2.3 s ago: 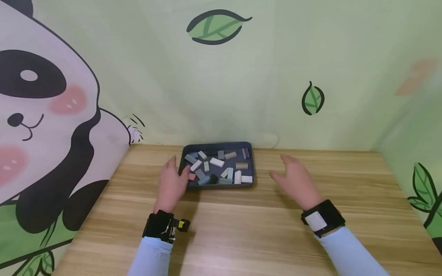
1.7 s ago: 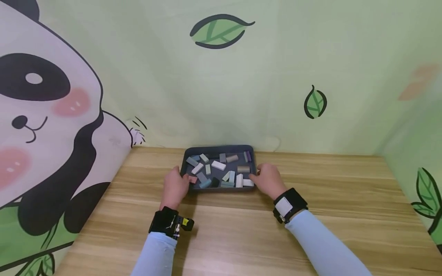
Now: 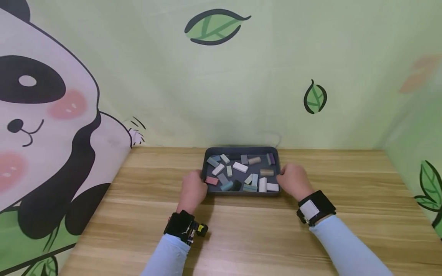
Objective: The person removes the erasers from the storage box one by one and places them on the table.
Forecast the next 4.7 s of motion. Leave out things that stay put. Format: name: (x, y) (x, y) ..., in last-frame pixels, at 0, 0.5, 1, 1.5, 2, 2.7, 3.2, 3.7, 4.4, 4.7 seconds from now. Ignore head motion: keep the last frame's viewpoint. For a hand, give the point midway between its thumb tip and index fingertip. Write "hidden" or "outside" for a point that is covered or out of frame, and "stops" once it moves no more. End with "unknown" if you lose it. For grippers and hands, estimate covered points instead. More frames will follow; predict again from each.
light blue eraser: (227, 186) (227, 186) (230, 184) (216, 170) (194, 163) (195, 168) stops
left hand: (203, 175) (224, 177) (226, 179) (216, 167) (195, 162) (196, 165) (211, 155) (237, 176) (235, 181) (234, 182)

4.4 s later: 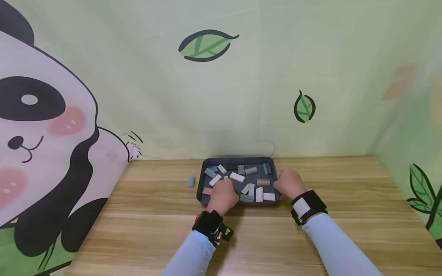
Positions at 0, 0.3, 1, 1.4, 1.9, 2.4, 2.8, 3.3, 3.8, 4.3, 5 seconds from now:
black eraser: hidden hidden (198, 174) (179, 172) (179, 177) (181, 179) stops
left hand: (232, 190) (231, 191) (201, 169) (182, 167) (181, 172) (183, 175) (183, 176) (190, 161) (220, 171) (225, 184) (222, 187)

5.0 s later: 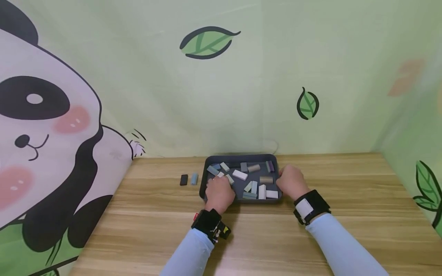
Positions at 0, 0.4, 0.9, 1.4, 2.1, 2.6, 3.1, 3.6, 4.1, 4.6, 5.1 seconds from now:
gray eraser: hidden hidden (217, 177) (183, 168) (172, 175) (174, 178) stops
left hand: (225, 184) (224, 187) (217, 174) (185, 163) (174, 171) (176, 174) (178, 165) (217, 153) (242, 165) (243, 173) (241, 178)

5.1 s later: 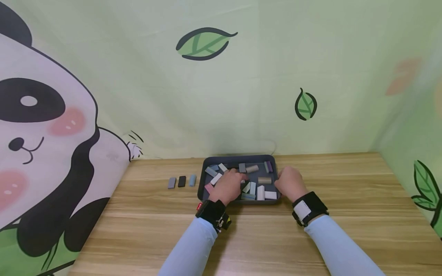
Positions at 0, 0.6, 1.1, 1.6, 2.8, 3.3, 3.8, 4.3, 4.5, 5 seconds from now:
white eraser: (243, 181) (236, 175) (204, 161) (167, 164) (163, 179) (162, 182) stops
left hand: (239, 179) (234, 172) (206, 158) (171, 161) (164, 177) (164, 167) (184, 151) (217, 157) (228, 163) (230, 173)

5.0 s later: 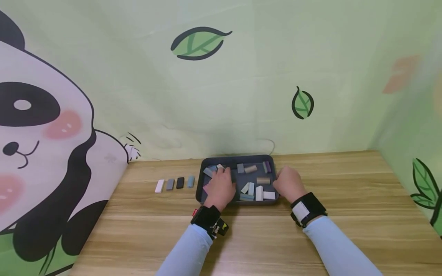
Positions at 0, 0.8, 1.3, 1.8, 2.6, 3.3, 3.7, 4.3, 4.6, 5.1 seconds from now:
pale green eraser: hidden hidden (227, 185) (203, 171) (151, 177) (149, 183) stops
left hand: (228, 173) (228, 181) (223, 182) (204, 167) (153, 172) (153, 179) (153, 177) (178, 151) (208, 151) (237, 167)

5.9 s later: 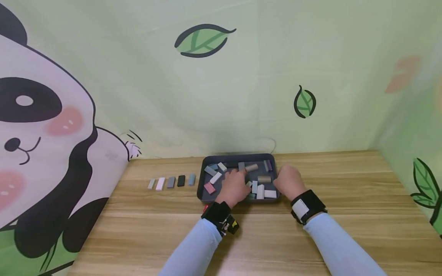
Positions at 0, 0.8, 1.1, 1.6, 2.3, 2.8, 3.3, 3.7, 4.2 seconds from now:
pale green eraser: (249, 184) (246, 184) (240, 179) (200, 172) (188, 189) (190, 192) (189, 192) stops
left hand: (244, 177) (239, 182) (235, 178) (200, 170) (190, 187) (190, 192) (188, 186) (210, 168) (242, 176)

